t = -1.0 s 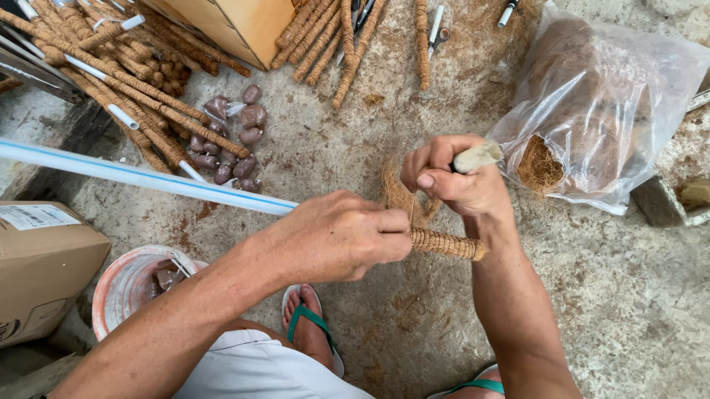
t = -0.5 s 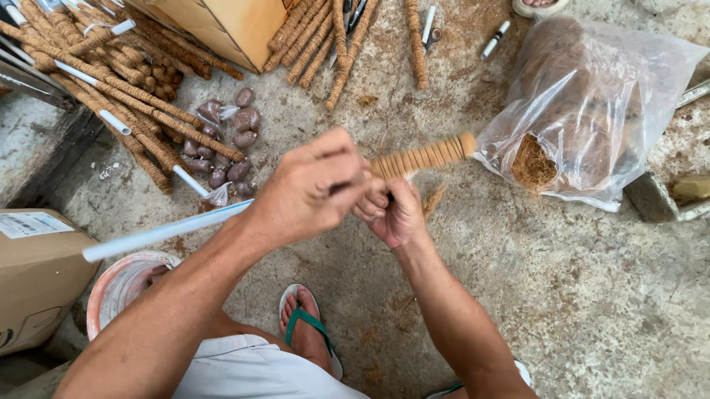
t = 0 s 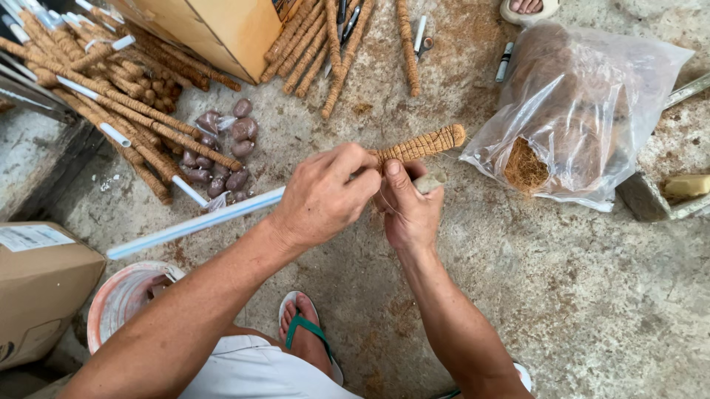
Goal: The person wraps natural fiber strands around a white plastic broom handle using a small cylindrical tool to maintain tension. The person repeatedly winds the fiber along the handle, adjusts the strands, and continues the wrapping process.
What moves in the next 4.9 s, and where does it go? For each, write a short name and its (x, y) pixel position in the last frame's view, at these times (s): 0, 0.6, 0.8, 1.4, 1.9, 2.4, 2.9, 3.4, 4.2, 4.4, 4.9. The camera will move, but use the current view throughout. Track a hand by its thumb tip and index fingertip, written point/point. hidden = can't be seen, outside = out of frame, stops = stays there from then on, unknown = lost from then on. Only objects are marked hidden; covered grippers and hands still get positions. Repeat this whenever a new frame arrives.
white plastic pole partly wrapped in brown fiber: (286, 194) (323, 201) (327, 199) (324, 191) (299, 158) (254, 193) (287, 198) (302, 208) (234, 174) (213, 175) (305, 197)
small white tube spool with black thread: (413, 188) (434, 192) (435, 188) (427, 182) (405, 206) (393, 230) (441, 182) (430, 177) (392, 225) (402, 235) (453, 163)
left hand: (375, 182)/(366, 183) (391, 189)/(394, 159) (388, 188)/(375, 178) (378, 166)/(375, 176) (355, 146)/(338, 156) (366, 177)/(353, 174) (398, 250)/(401, 229) (404, 226)/(407, 197) (330, 130)/(328, 131) (342, 149)/(341, 153) (393, 235)/(393, 228)
right hand: (396, 164)/(393, 174) (397, 177)/(395, 167) (403, 175)/(401, 172) (416, 166)/(414, 185) (379, 188)/(398, 211) (362, 208)/(389, 220) (410, 193)/(434, 198) (416, 170)/(415, 183) (365, 205)/(384, 223) (376, 208)/(397, 223) (420, 177)/(441, 173)

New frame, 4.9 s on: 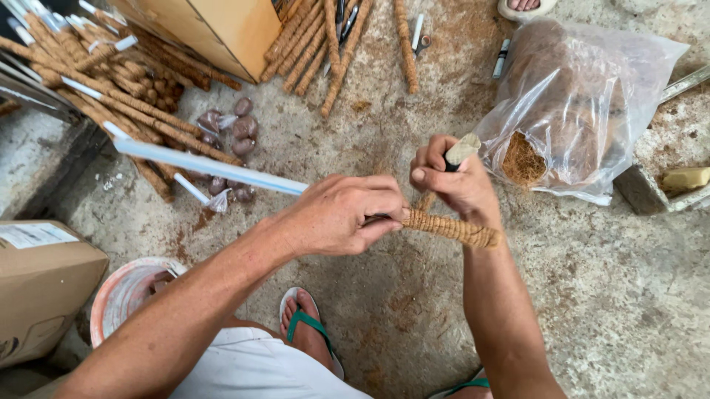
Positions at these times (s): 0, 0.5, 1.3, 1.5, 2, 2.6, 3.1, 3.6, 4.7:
white plastic pole partly wrapped in brown fiber: (305, 191) (363, 249) (297, 191) (291, 188) (291, 190) (288, 189) (302, 179) (306, 161) (296, 177)
small white tube spool with black thread: (453, 158) (419, 144) (430, 167) (454, 145) (451, 147) (444, 147) (418, 131) (373, 152) (441, 132)
left hand: (392, 228)/(392, 222) (421, 226)/(428, 217) (373, 149)/(368, 87) (375, 159)/(390, 106) (379, 173)/(423, 128) (380, 174)/(433, 142) (382, 166)/(419, 126) (357, 142)/(369, 85) (375, 161)/(429, 139)
right hand: (420, 173)/(441, 169) (407, 128)/(411, 156) (448, 163)/(434, 147) (471, 156)/(468, 133) (462, 154)/(466, 137) (454, 151)/(456, 124) (389, 174)/(436, 115) (385, 185)/(415, 120) (433, 147)/(438, 118)

